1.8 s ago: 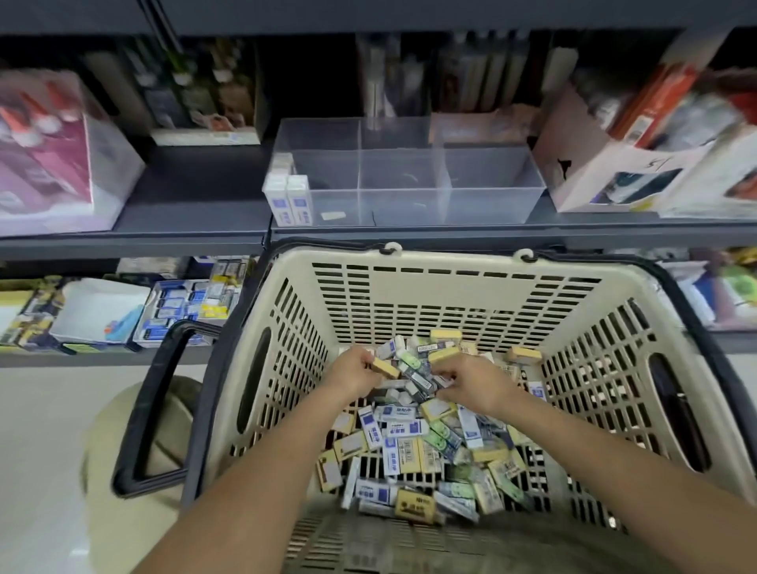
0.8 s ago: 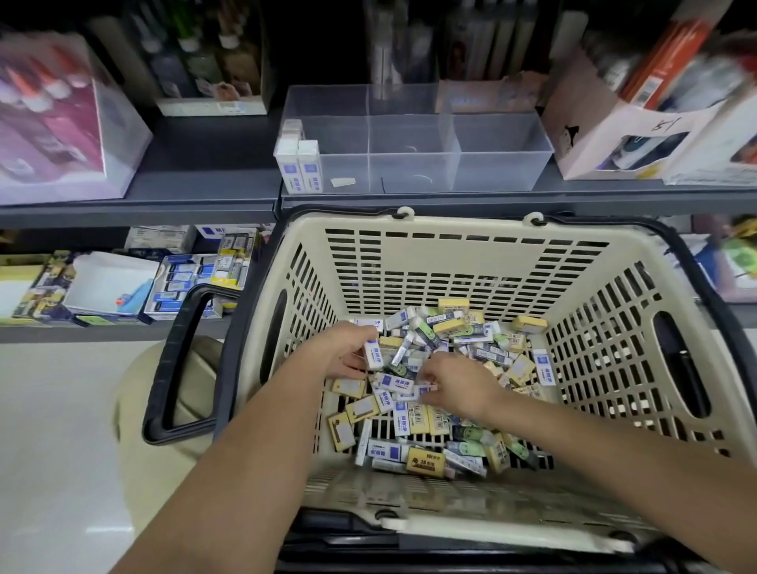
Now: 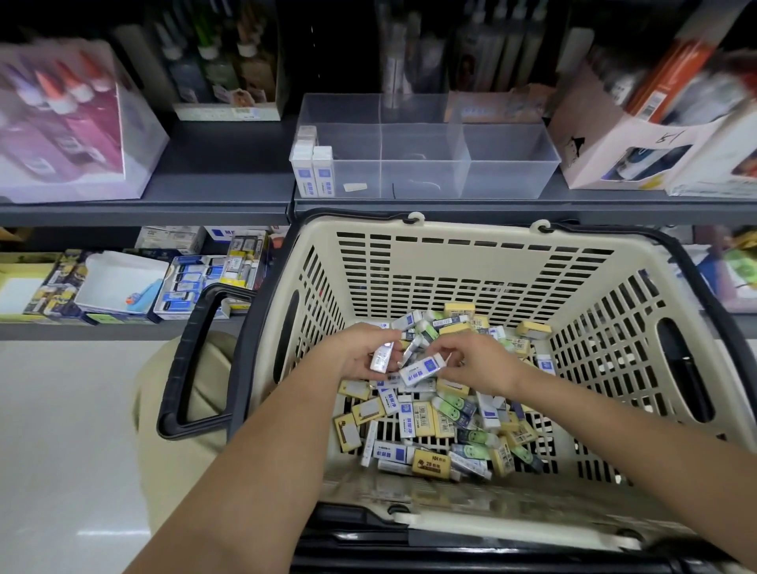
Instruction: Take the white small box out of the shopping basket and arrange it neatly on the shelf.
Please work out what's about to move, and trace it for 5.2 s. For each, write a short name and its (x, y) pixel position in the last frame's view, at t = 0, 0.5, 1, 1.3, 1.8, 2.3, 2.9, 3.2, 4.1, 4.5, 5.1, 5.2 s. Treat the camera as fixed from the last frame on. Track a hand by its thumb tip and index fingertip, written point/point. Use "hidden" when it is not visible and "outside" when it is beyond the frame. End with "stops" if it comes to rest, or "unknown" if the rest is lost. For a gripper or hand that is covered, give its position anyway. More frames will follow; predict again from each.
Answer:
bunch of small white boxes: (382, 356) (366, 341) (356, 357) (379, 346) (367, 339) (382, 347) (375, 347) (375, 349) (388, 362) (383, 357) (376, 263) (374, 250)
small white box with blue label: (414, 387) (414, 387) (402, 359) (388, 343) hidden hidden hidden hidden hidden hidden hidden hidden
small white box with blue label: (389, 399) (389, 399) (389, 399) (389, 399) (385, 391) (393, 345) hidden hidden hidden hidden hidden hidden
small white box with blue label: (407, 419) (407, 419) (407, 419) (407, 419) (407, 419) (407, 419) (407, 419) (404, 419) (399, 371) hidden hidden hidden
small white box with blue label: (393, 452) (393, 452) (393, 452) (393, 452) (393, 452) (393, 452) (393, 452) (393, 452) (393, 452) (391, 451) (417, 310) (420, 282)
left hand: (407, 342)/(405, 353) (382, 333)/(374, 328) (377, 347)/(371, 347) (403, 327)/(400, 330) (389, 330)/(382, 326) (407, 331)/(401, 332) (402, 337)/(389, 330) (402, 340)/(384, 330) (408, 363)/(402, 358) (406, 354)/(396, 342) (403, 258)/(394, 244) (401, 244)/(390, 228)
right hand: (434, 370)/(424, 358) (403, 385)/(416, 388) (407, 373)/(419, 384) (387, 345)/(395, 350) (382, 406)/(392, 383) (396, 343)/(393, 330) (412, 419)/(407, 392) (412, 423)/(404, 396) (412, 359)/(413, 360) (402, 460)/(407, 445) (434, 305)/(425, 296) (438, 279)/(432, 271)

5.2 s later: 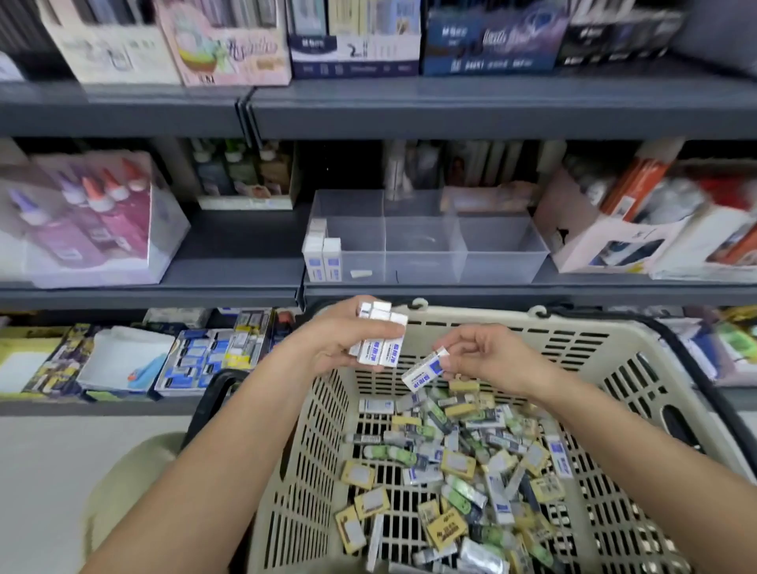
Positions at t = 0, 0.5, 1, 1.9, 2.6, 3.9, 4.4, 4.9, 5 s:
bunch of small white boxes: (380, 337) (295, 301) (280, 269) (273, 249) (286, 247) (275, 242) (276, 247) (276, 242) (278, 240)
small white box with blue label: (425, 370) (371, 220) (353, 221) (329, 224) hidden hidden hidden hidden hidden
small white box with blue label: hidden hidden hidden hidden hidden (310, 232) (331, 218) (331, 227) (330, 225)
left hand: (406, 333)/(394, 315) (316, 285)/(303, 271) (295, 251)/(284, 238) (287, 230)/(285, 230) (297, 230)/(301, 228) (296, 233)/(294, 222) (294, 238)/(292, 234) (291, 236)/(286, 227) (291, 238)/(289, 224)
right hand: (442, 365)/(436, 356) (381, 208)/(377, 207) (333, 227)/(331, 234) (340, 221)/(334, 218) (325, 209)/(318, 213) (325, 196)/(320, 203) (341, 203)/(336, 203) (339, 220)/(336, 222) (333, 205)/(334, 214)

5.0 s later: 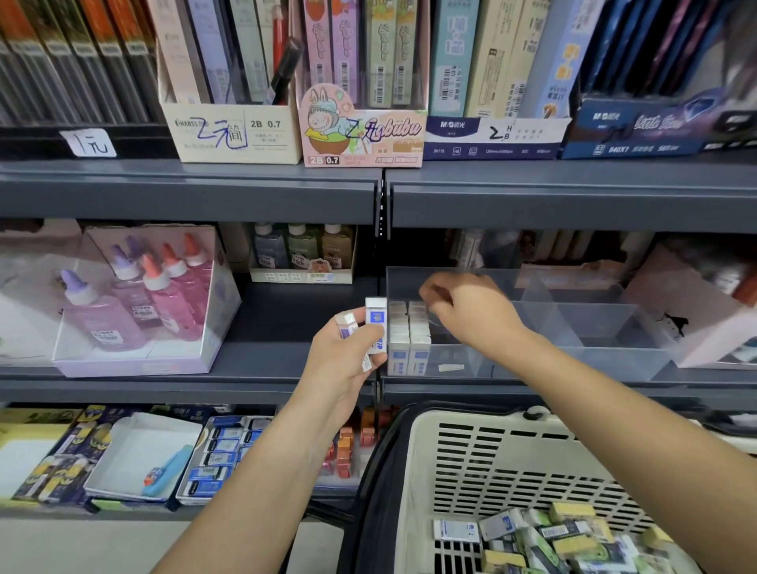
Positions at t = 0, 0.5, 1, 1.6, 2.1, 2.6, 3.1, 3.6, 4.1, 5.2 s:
bunch of small white boxes: (363, 328) (351, 325) (387, 331) hidden hidden hidden hidden hidden hidden hidden
small white box with blue label: (376, 325) (450, 309) (438, 354) stops
bunch of small white boxes: hidden hidden hidden hidden hidden hidden (465, 530) (478, 551) (504, 504) (527, 558)
left hand: (379, 326)/(377, 310) (387, 314)/(385, 319) (385, 319)/(392, 319) (409, 351)/(391, 323) (412, 354)/(393, 325) (521, 477)/(527, 484) (451, 545)/(453, 512) (468, 557)/(462, 555) (500, 502)/(489, 500) (538, 504)/(547, 542)
right hand: (424, 287)/(421, 296) (457, 293)/(450, 295) (439, 325)/(435, 341) (449, 295)/(445, 298) (481, 321)/(464, 313) (601, 541)/(579, 524) outside/(530, 561) (537, 549)/(499, 524) (559, 551)/(545, 525) (601, 571)/(573, 550)

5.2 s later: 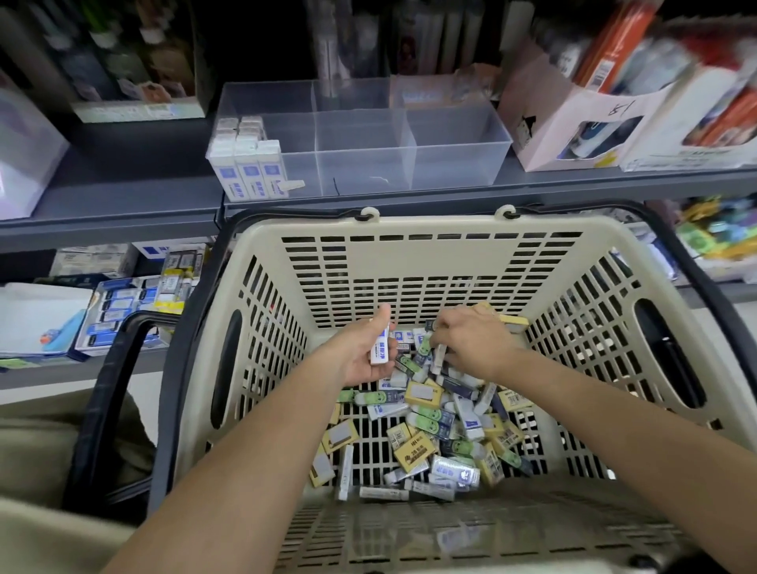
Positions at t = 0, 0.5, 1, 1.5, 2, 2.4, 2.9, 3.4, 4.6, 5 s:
bunch of small white boxes: (380, 346) (372, 325) (362, 331) (382, 333) (369, 334) (363, 338) (365, 333) (372, 327) (287, 189) (214, 125)
small white box with blue label: hidden hidden hidden hidden (411, 334) (410, 344) (415, 319) hidden hidden hidden
small white box with blue label: hidden hidden hidden hidden hidden hidden hidden hidden (385, 202) (307, 97)
left hand: (390, 305)/(398, 333) (395, 315)/(385, 318) (388, 322)/(375, 324) (410, 331)/(403, 324) (385, 335)/(372, 325) (380, 339)/(370, 330) (383, 333)/(376, 327) (395, 324)/(384, 321) (315, 178)/(311, 168) (231, 101)/(228, 94)
right hand: (442, 348)/(425, 338) (412, 328)/(402, 330) (445, 334)/(422, 330) (423, 330)/(421, 329) (434, 342)/(419, 324) (413, 356)/(422, 335) (418, 328)/(419, 327) (430, 334)/(422, 339) (404, 194)/(400, 185) (336, 88)/(316, 70)

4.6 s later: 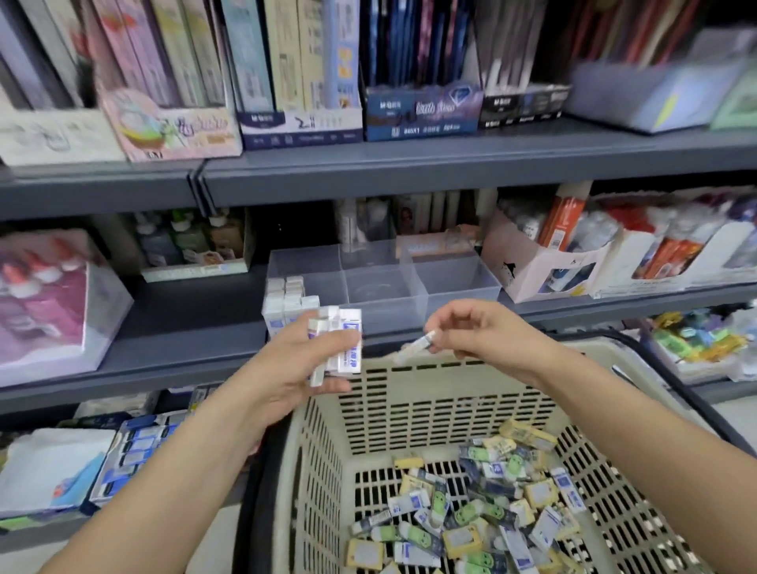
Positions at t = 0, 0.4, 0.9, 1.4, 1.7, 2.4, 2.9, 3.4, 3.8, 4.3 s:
bunch of small white boxes: (337, 343) (280, 297) (251, 293) (272, 304) (279, 303) (253, 291) (253, 298) (243, 291) (254, 295) (254, 300)
small white box with blue label: (414, 348) (344, 267) (311, 293) hidden hidden hidden hidden hidden hidden hidden
small white box with blue label: hidden hidden hidden hidden hidden hidden (295, 287) (318, 253) hidden hidden
left hand: (360, 335)/(355, 325) (295, 281)/(291, 275) (265, 276)/(252, 275) (289, 286)/(282, 281) (300, 283)/(301, 278) (267, 282)/(262, 277) (279, 280)/(274, 279) (267, 272)/(264, 274) (273, 281)/(273, 281) (283, 282)/(284, 280)
right hand: (428, 340)/(426, 335) (366, 260)/(351, 249) (324, 285)/(305, 286) (307, 266)/(303, 268) (299, 264)/(298, 274) (312, 283)/(310, 287) (304, 264)/(296, 268) (334, 238)/(321, 237) (318, 274)/(309, 281) (292, 266)/(289, 268)

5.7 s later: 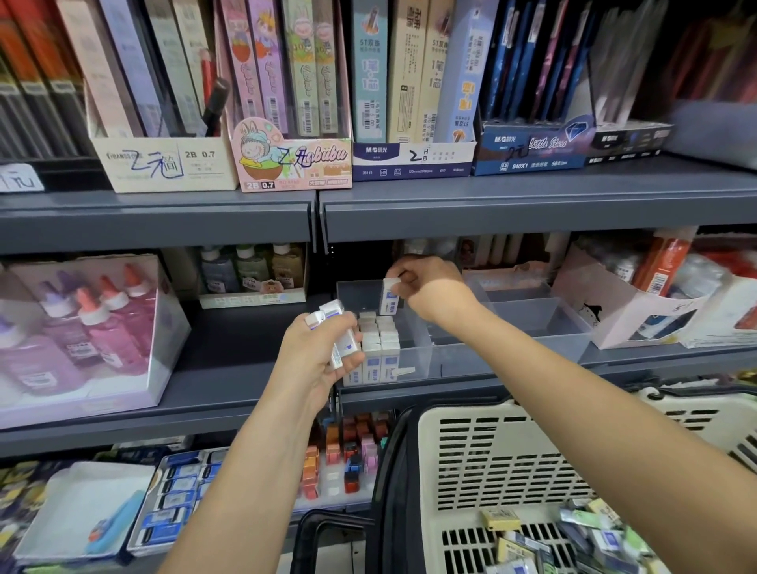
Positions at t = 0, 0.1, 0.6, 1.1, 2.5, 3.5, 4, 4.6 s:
bunch of small white boxes: (335, 331) (336, 330) (342, 330) (345, 328) (348, 341) hidden hidden hidden
small white box with blue label: hidden hidden hidden (378, 327) (407, 359) stops
left hand: (352, 314)/(343, 312) (351, 311)/(343, 312) (355, 313)/(349, 311) (388, 326)/(381, 307) (344, 328)/(355, 319) (363, 346)/(339, 313) (362, 349)/(341, 314) (382, 373)/(375, 330)
right hand: (399, 283)/(386, 279) (395, 289)/(382, 286) (403, 314)/(384, 317) (374, 298)/(371, 303) (413, 332)/(402, 340) (404, 323)/(403, 323) (412, 329)/(402, 338) (465, 344)/(446, 318)

